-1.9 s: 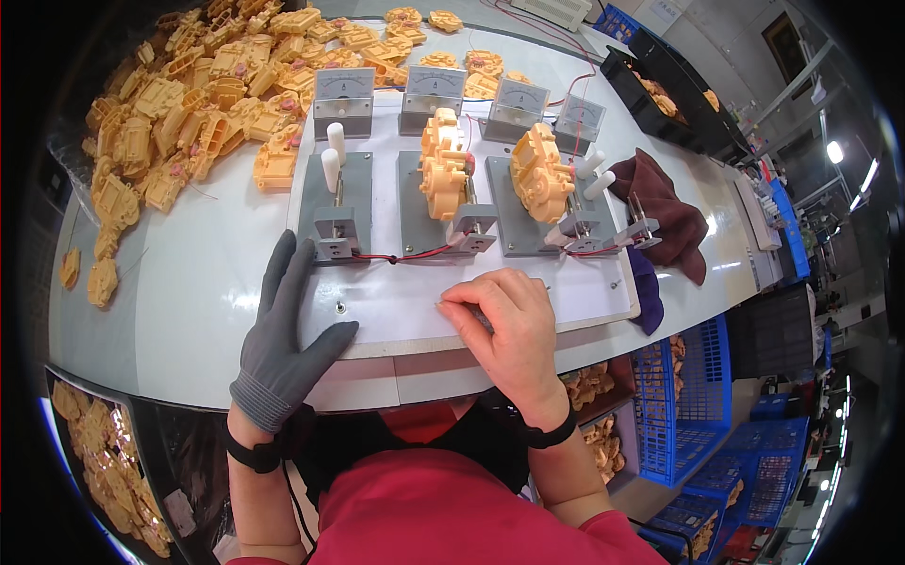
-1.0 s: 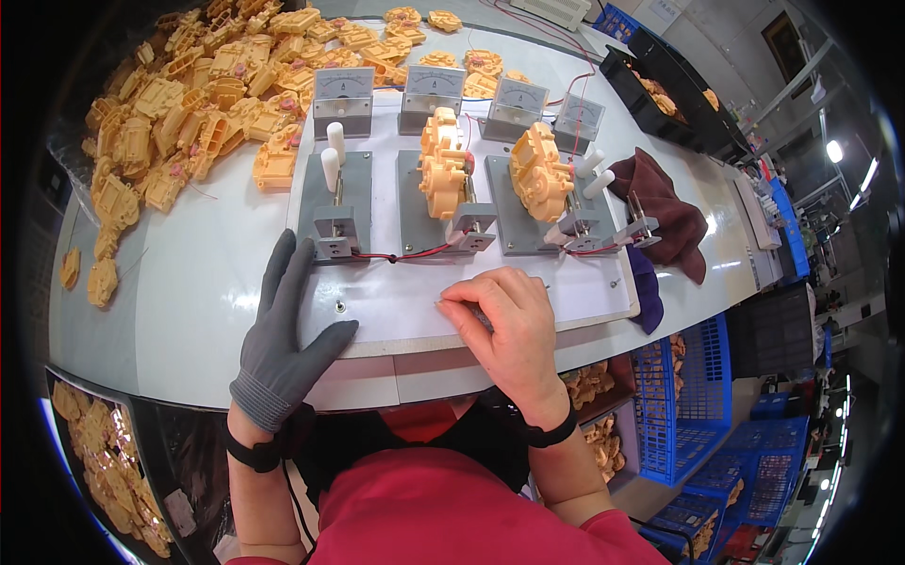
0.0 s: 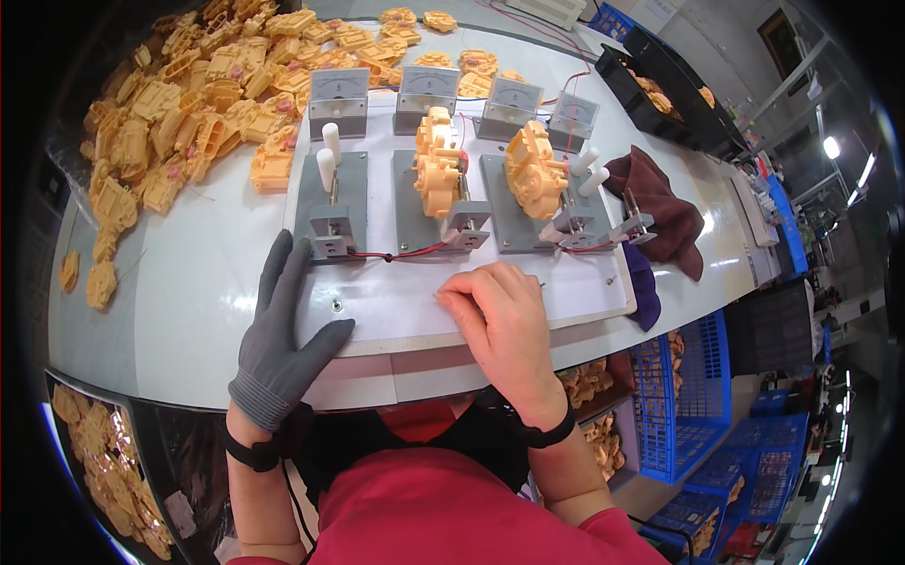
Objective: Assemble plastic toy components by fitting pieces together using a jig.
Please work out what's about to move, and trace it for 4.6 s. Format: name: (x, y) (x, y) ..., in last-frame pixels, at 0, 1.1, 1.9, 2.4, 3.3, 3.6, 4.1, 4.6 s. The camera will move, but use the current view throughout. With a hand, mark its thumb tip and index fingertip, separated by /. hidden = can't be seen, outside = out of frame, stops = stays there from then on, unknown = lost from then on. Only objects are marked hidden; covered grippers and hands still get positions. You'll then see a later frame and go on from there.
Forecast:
orange plastic toy gearbox: (437, 162) (437, 162) (398, 147) (546, 400) hidden hidden hidden hidden
left hand: (336, 329)/(301, 239) (314, 321)/(280, 234) (376, 135)/(407, 131) (420, 380)/(463, 318) (279, 313)/(257, 262) (290, 328)/(273, 271) unknown
right hand: (444, 298)/(454, 291) (444, 292)/(468, 265) (380, 281)/(394, 230) (532, 412)/(550, 390) (576, 319)/(580, 299) (533, 288)/(536, 282) (538, 295)/(542, 283) (539, 294)/(542, 283)

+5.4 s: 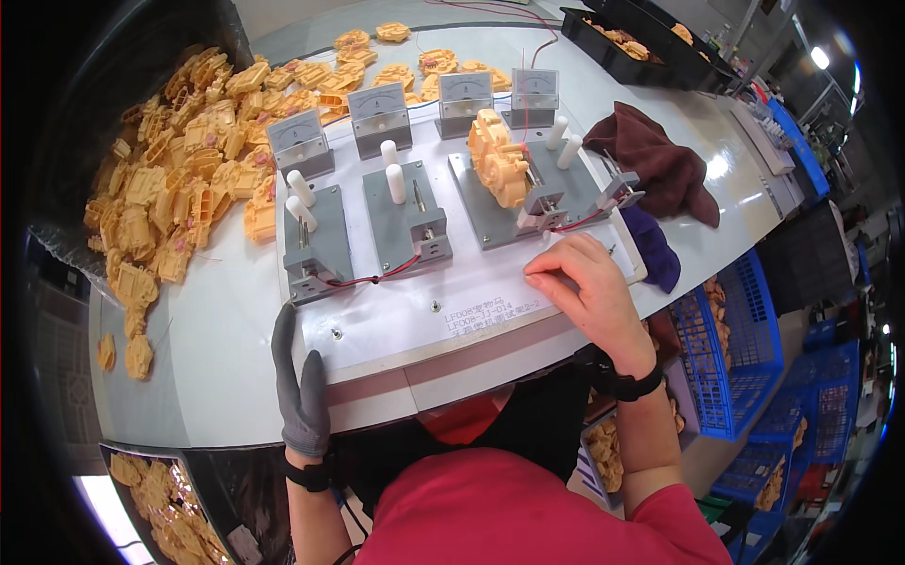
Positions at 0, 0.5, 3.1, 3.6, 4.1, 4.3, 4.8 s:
right hand: (535, 278)/(538, 271) (535, 280)/(540, 273) (511, 280)/(519, 273) (513, 278)/(520, 274) (515, 279)/(523, 272) (509, 277)/(516, 273) (527, 274)/(532, 267)

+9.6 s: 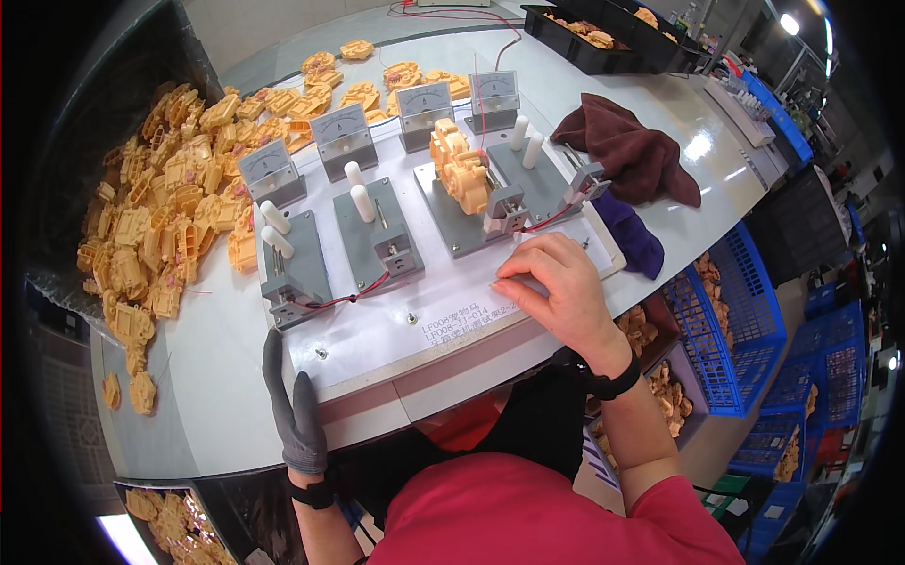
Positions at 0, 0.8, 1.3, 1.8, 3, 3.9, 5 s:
left hand: (299, 378)/(272, 333) (300, 377)/(273, 332) (300, 377)/(272, 332) (300, 378)/(272, 333) (244, 288)/(212, 202) (440, 177)/(467, 164) (219, 376)/(198, 337)
right hand: (501, 287)/(511, 275) (512, 282)/(514, 273) (509, 276)/(514, 270) (507, 280)/(509, 270) (501, 283)/(510, 275) (478, 262)/(497, 234) (618, 405)/(616, 408)

